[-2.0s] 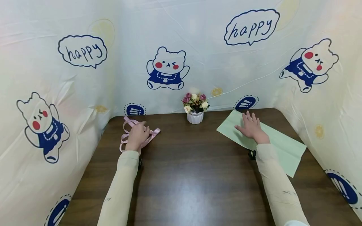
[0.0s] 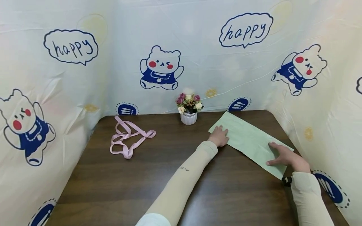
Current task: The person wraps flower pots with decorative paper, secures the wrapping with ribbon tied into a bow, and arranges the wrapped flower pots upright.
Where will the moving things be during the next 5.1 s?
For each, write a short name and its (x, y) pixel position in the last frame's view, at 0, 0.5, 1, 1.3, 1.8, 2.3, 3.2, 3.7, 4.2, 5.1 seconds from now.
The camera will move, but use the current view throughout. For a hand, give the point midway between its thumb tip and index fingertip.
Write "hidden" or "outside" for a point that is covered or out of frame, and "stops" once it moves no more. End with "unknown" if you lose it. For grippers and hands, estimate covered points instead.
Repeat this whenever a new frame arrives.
green and cream wrapping paper: (252, 144) (248, 144) (244, 146) (242, 148) (238, 151) (226, 156) (202, 161) (192, 163) (184, 164) (181, 164)
left hand: (224, 133) (222, 131) (219, 133) (217, 134) (214, 135) (207, 137) (186, 141) (178, 141) (172, 141) (169, 140)
right hand: (263, 154) (259, 156) (253, 164) (248, 164) (241, 165) (233, 174) (212, 185) (196, 186) (185, 187) (181, 188)

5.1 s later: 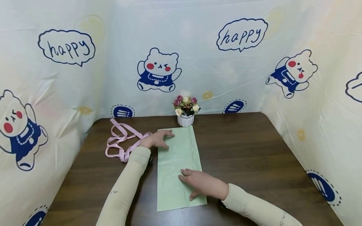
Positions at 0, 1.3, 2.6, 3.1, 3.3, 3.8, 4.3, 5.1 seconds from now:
green and cream wrapping paper: (179, 166) (179, 166) (183, 166) (185, 167) (185, 167) (187, 166) (190, 165) (199, 163)
left hand: (166, 142) (157, 159) (165, 142) (176, 133) (178, 132) (175, 139) (172, 161) (166, 168)
right hand: (180, 190) (180, 190) (175, 172) (176, 158) (182, 155) (189, 154) (194, 152) (223, 152)

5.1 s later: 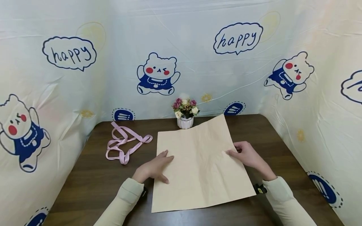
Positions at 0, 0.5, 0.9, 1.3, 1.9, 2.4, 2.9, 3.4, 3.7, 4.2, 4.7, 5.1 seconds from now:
right hand: (222, 153) (225, 159) (229, 164) (230, 165) (228, 166) (228, 165) (219, 167) (207, 186) (208, 190) stops

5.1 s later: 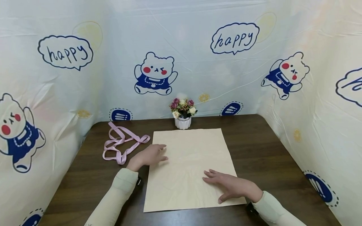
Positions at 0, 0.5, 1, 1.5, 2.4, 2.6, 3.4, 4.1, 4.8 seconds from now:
white pot with flowers: (183, 114) (183, 114) (183, 114) (183, 115) (184, 114) (184, 114) (184, 111) (185, 112) (190, 121)
left hand: (162, 153) (170, 132) (171, 124) (175, 121) (177, 118) (177, 119) (178, 116) (178, 119) (181, 126)

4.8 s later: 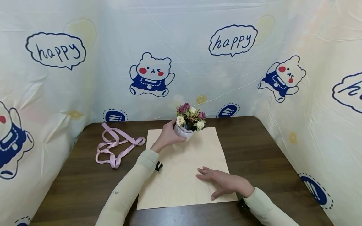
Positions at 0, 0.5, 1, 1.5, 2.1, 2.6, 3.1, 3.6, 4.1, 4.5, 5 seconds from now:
white pot with flowers: (188, 123) (194, 132) (201, 139) (206, 145) (208, 147) (208, 148) stops
left hand: (178, 128) (182, 137) (187, 143) (191, 148) (193, 149) stops

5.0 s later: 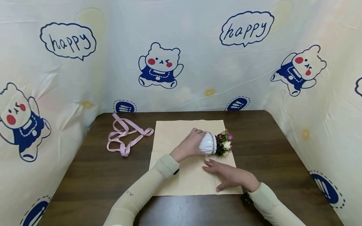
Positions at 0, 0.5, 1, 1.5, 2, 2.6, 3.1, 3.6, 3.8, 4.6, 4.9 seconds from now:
left hand: (202, 144) (201, 142) (202, 142) (202, 142) (192, 130) (158, 127) (146, 143) (148, 147) (148, 147) (150, 145) (151, 144)
right hand: (205, 180) (204, 180) (204, 179) (201, 164) (203, 143) (194, 142) stops

